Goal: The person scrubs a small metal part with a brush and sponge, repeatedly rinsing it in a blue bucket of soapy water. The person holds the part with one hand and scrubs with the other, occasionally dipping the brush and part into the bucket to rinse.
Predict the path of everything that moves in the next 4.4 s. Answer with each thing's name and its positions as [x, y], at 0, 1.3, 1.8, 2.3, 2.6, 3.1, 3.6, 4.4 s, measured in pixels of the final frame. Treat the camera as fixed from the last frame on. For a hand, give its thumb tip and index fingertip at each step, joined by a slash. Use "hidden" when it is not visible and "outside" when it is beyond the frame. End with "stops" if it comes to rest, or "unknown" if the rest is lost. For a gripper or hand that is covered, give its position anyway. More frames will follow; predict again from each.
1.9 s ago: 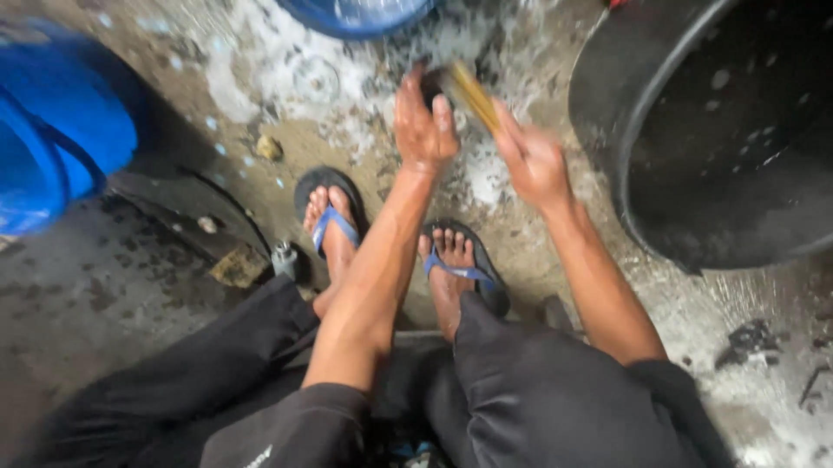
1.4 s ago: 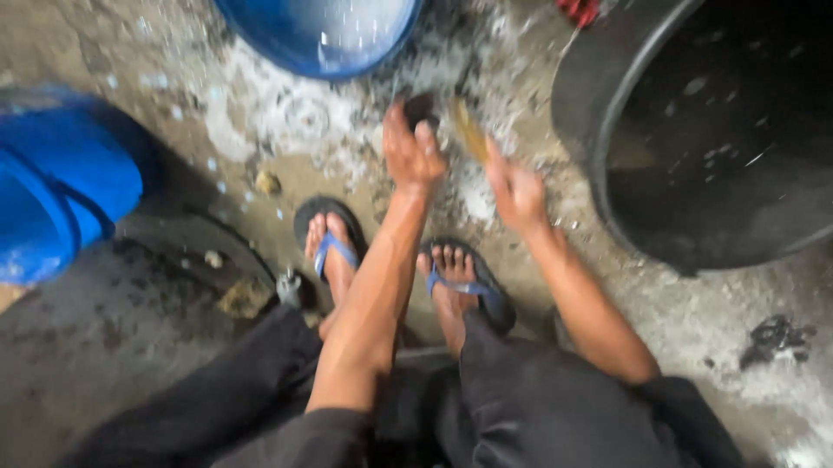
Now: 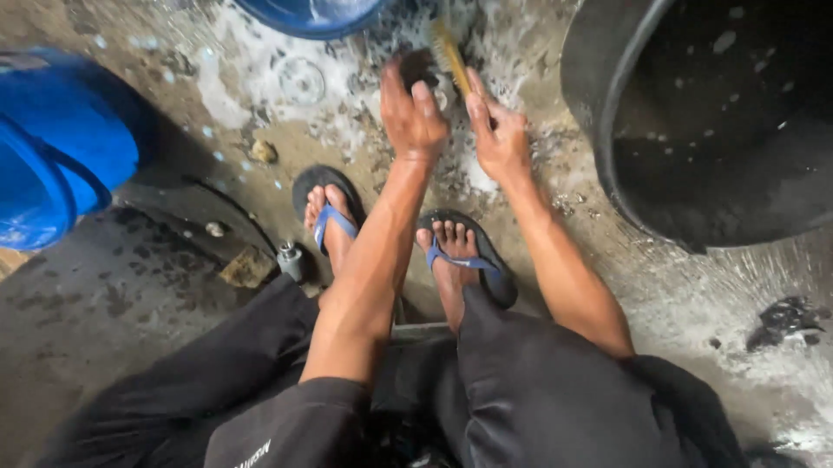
wooden-handled scrub brush: [463, 83] [472, 123] [469, 123] [476, 146] [475, 144] [464, 56] [456, 69] [449, 82]
silver metal housing part: [424, 75] [426, 90] [424, 89] [424, 94] [419, 90] [422, 109] [422, 117] [420, 106]
left hand: [419, 93]/[413, 64] [412, 93]/[398, 63] [413, 91]/[405, 61] [410, 95]/[402, 66] [410, 95]/[394, 68] [447, 109]/[404, 75] [444, 124]/[414, 82] [443, 119]/[408, 82]
right hand: [477, 119]/[475, 87] [483, 139]/[480, 114] [481, 141]/[478, 126] [483, 142]/[474, 174] [484, 145]/[474, 177] [445, 58]/[445, 63] [396, 47]/[411, 74] [467, 132]/[465, 103]

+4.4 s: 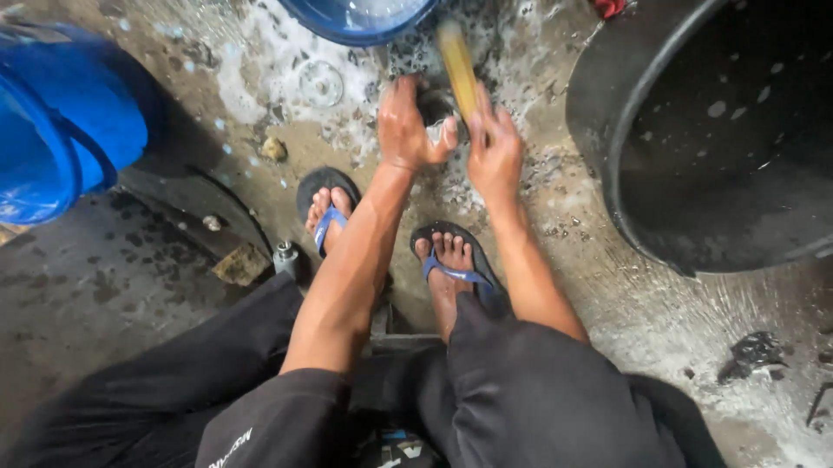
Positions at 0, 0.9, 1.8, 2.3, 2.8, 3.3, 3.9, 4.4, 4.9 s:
wooden-handled scrub brush: [466, 94] hidden [441, 121] [457, 150] [455, 156] [447, 139] [451, 151] [456, 66] [462, 130]
silver metal housing part: [435, 114] [426, 138] [408, 121] [403, 121] [398, 120] [395, 121] [395, 129] [395, 122] [407, 129]
left hand: [456, 128]/[425, 91] [444, 153]/[435, 103] [421, 137]/[377, 85] [412, 140]/[376, 91] [408, 142]/[370, 90] [407, 146]/[368, 94] [406, 148]/[377, 99] [446, 140]/[373, 115] [423, 154]/[399, 105]
right hand: [478, 143]/[479, 115] [434, 33]/[419, 35] [461, 147]/[461, 124] [464, 164]/[465, 142] [458, 167]/[462, 146] [458, 172]/[463, 152] [456, 175]/[463, 155] [456, 119]/[476, 83] unknown

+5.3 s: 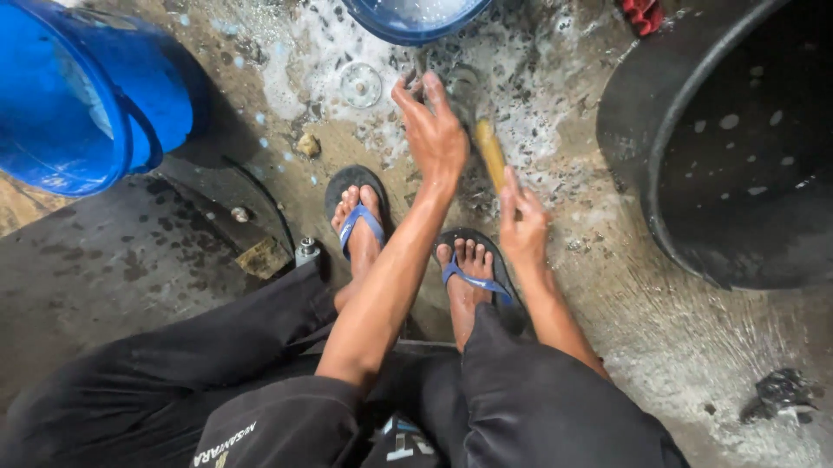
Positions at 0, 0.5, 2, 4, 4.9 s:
wooden-handled scrub brush: [497, 169] [473, 122] [446, 115] [472, 42] [468, 178]
silver metal housing part: [456, 99] [435, 104] [437, 127] [446, 116] [442, 111]
left hand: [426, 82]/[410, 77] [401, 97]/[386, 84] [401, 118]/[369, 109] [387, 105]/[400, 92] [399, 110]/[369, 96]
right hand: [505, 184]/[505, 160] [485, 140]/[484, 127] [471, 134]/[468, 137] [514, 80]/[481, 38] [492, 199]/[476, 173]

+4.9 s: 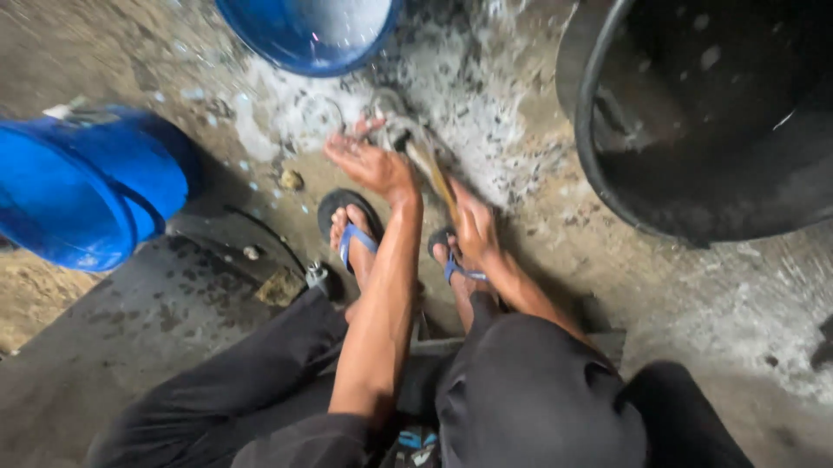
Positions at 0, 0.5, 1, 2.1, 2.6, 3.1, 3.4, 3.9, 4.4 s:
wooden-handled scrub brush: [440, 182] [425, 155] [451, 189] [437, 151] [439, 182] [439, 147] [435, 147] [470, 179] [441, 132]
silver metal housing part: [394, 127] [395, 133] [405, 143] [401, 134] [401, 133] [402, 133] [401, 135] [395, 130] [388, 156]
left hand: [353, 137]/[323, 130] [356, 142]/[328, 136] [345, 138]/[346, 129] [345, 143]/[342, 133] [340, 140]/[338, 128] [344, 142]/[346, 133] [341, 146]/[345, 137] [365, 139]/[360, 134] [392, 183]/[349, 154]
right hand: [466, 198]/[449, 175] [458, 191]/[443, 166] [463, 193]/[448, 167] [440, 187]/[440, 159] [440, 194]/[443, 162] [443, 186]/[434, 177] [443, 183]/[430, 173] [460, 187]/[466, 174] [453, 150]/[451, 119]

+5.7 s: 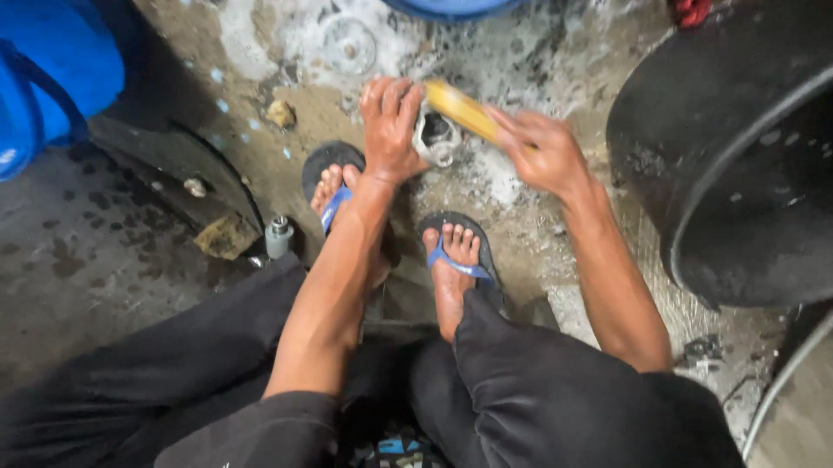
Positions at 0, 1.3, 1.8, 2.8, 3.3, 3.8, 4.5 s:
wooden-handled scrub brush: [487, 126] [480, 129] [506, 161] [500, 146] [497, 137] [475, 74] [479, 75]
silver metal housing part: [435, 133] [429, 135] [434, 128] [419, 104] [445, 86] [436, 74] [439, 66]
left hand: [445, 134]/[418, 90] [443, 137]/[419, 91] [445, 142]/[419, 88] [441, 116]/[395, 82] [449, 78]/[440, 62] [446, 69]/[433, 61] [442, 69]/[437, 52]
right hand: [498, 135]/[493, 108] [506, 140]/[495, 129] [514, 158]/[519, 172] [555, 40]/[585, 62] [506, 150]/[504, 126] [494, 122]/[499, 90] [494, 127]/[497, 95]

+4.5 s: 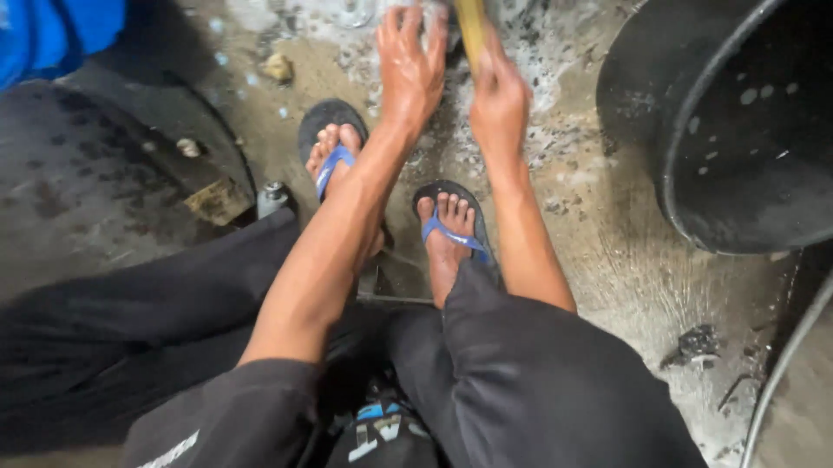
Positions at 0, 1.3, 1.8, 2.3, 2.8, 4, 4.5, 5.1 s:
wooden-handled scrub brush: [474, 36] [476, 60] [454, 117] [455, 59] [454, 100] [531, 5] [478, 139] [477, 71]
silver metal housing part: [436, 26] [431, 20] [421, 32] outside outside [433, 71] [448, 62] [444, 60]
left hand: [439, 28]/[434, 13] [422, 8]/outside outside outside outside [447, 96]/[411, 32] [453, 65]/[454, 35] [440, 66]/[447, 39]
right hand: [488, 86]/[491, 57] [479, 100]/[487, 75] [462, 120]/[471, 92] [465, 99]/[470, 70] [467, 124]/[473, 96] [517, 38]/[535, 10] [484, 155]/[494, 123] [470, 129]/[483, 95]

